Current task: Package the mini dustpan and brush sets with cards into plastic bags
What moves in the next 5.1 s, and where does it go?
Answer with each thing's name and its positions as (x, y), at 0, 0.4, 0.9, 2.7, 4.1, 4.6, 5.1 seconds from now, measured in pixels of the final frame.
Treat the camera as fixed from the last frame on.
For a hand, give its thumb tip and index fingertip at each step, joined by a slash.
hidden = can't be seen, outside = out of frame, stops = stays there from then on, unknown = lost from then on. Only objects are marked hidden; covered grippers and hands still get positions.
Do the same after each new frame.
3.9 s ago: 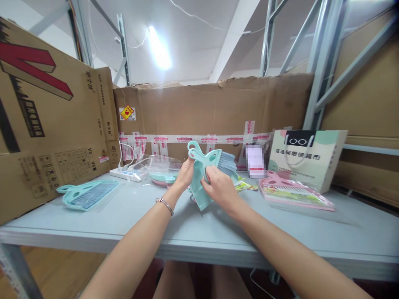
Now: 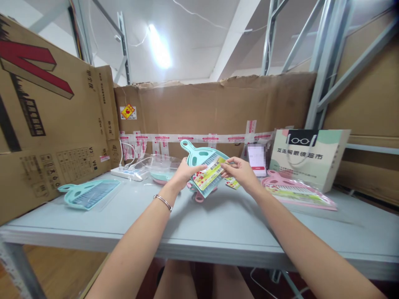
mint green dustpan: (206, 166) (211, 164) (222, 161) (212, 170) (205, 164) (206, 158) (206, 160)
mint green brush: (204, 162) (208, 160) (219, 158) (211, 165) (205, 163) (206, 156) (206, 158)
yellow-green label card: (209, 174) (215, 172) (224, 166) (211, 174) (208, 164) (204, 164) (211, 164)
clear plastic bag: hidden hidden (163, 167) (211, 160) (206, 167) (206, 159) (207, 163)
left hand: (207, 166)/(200, 159) (208, 163)/(200, 156) (184, 171)/(177, 174) (204, 176)/(202, 167) (199, 163)/(197, 166) (199, 164)/(198, 160) (199, 165)/(197, 163)
right hand: (217, 165)/(226, 165) (219, 166)/(219, 163) (227, 165)/(228, 161) unknown

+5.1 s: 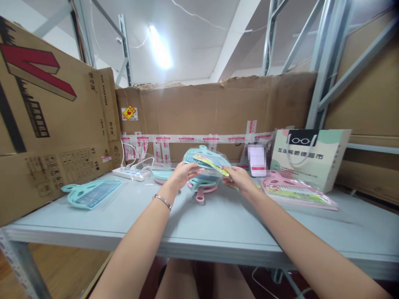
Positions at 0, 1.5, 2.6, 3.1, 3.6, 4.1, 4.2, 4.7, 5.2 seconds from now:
mint green dustpan: (206, 160) (198, 159) (199, 155) (212, 161) (216, 169) (217, 169) (217, 169) (213, 170) (206, 167)
mint green brush: (206, 158) (198, 157) (198, 153) (212, 158) (216, 167) (217, 166) (217, 166) (213, 166) (208, 163)
yellow-green label card: (211, 164) (205, 166) (207, 166) (212, 166) (215, 173) (215, 171) (214, 171) (210, 171) (204, 169)
clear plastic bag: (206, 163) (200, 163) (198, 156) (211, 158) (215, 168) (217, 168) (217, 168) (213, 170) (206, 165)
left hand: (199, 166)/(197, 163) (192, 164)/(186, 164) (195, 162)/(191, 155) (209, 170)/(207, 163) (216, 172)/(211, 168) (216, 173)/(212, 167) (217, 175)/(210, 166) (217, 171)/(213, 167) (200, 168)/(198, 163)
right hand: (220, 167)/(222, 171) (217, 172)/(223, 165) (215, 169)/(219, 167) (222, 165)/(223, 165) (225, 165)/(229, 168) (225, 168)/(225, 169) (225, 167)/(224, 170) (219, 169)/(219, 171) (226, 171)/(225, 157)

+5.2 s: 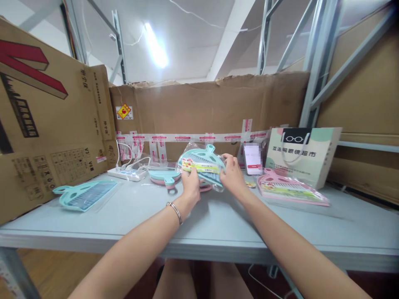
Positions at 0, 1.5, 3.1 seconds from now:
mint green dustpan: (203, 166) (212, 151) (277, 183)
mint green brush: (204, 162) (211, 147) (274, 179)
yellow-green label card: (201, 168) (210, 157) (278, 187)
clear plastic bag: (203, 164) (211, 151) (279, 183)
left hand: (197, 168)/(194, 162) (197, 163)/(186, 150) (189, 158)/(191, 158)
right hand: (223, 170)/(221, 156) (229, 159)/(236, 145) (297, 183)/(302, 179)

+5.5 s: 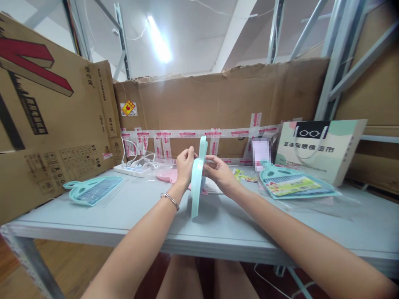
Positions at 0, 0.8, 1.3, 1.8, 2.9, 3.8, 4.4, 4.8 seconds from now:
mint green dustpan: (196, 183) (214, 185) (216, 191) (203, 173) (200, 162) (213, 160) (212, 164) (207, 159)
mint green brush: (203, 169) (212, 180) (214, 185) (202, 169) (198, 161) (210, 156) (211, 159) (205, 154)
yellow-green label card: hidden hidden hidden (236, 175) (202, 155) (216, 159) (218, 163) (211, 164)
left hand: (193, 146)/(198, 156) (212, 160)/(207, 167) (211, 162)/(209, 169) (193, 153)/(193, 159) (189, 148)/(194, 151) (210, 165)/(205, 151) (209, 169)/(207, 156) (203, 159)/(199, 154)
right hand: (202, 164)/(204, 159) (213, 157)/(216, 156) (209, 162)/(209, 164) (241, 182)/(238, 174) (206, 177)/(203, 154) (232, 151)/(243, 149) (222, 154)/(229, 155) (220, 159)/(228, 159)

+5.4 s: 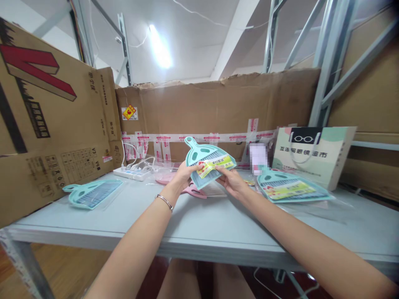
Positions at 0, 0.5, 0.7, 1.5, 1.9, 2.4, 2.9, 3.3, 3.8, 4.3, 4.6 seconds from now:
mint green dustpan: (209, 164) (209, 164) (210, 164) (214, 164) (224, 158) (228, 157) (212, 170) (212, 169) (217, 161) (219, 158) (212, 164)
mint green brush: (206, 159) (206, 159) (207, 159) (211, 158) (221, 153) (225, 152) (209, 166) (209, 164) (214, 156) (216, 153) (209, 158)
yellow-green label card: (214, 165) (214, 164) (215, 164) (220, 164) (228, 159) (232, 158) (220, 164) (218, 166) (223, 162) stops
clear plastic bag: hidden hidden hidden hidden (163, 169) (167, 169) (171, 170) (200, 158) (208, 147) (206, 147) (205, 153)
left hand: (206, 166)/(202, 158) (205, 167)/(201, 158) (205, 167)/(201, 159) (200, 159)/(200, 158) (169, 180)/(169, 176) (164, 180)/(170, 180) (171, 165)/(173, 166) (197, 164)/(200, 167) (201, 161)/(204, 163) (200, 162)/(203, 166) (211, 172)/(213, 176)
right hand: (214, 167)/(216, 163) (216, 165)/(216, 162) (214, 165)/(214, 162) (217, 166)/(220, 162) (225, 163)/(229, 159) (228, 161)/(233, 158) (218, 168)/(218, 164) (216, 169)/(216, 166) (219, 164)/(222, 160) (220, 163)/(224, 159) (215, 166)/(219, 163)

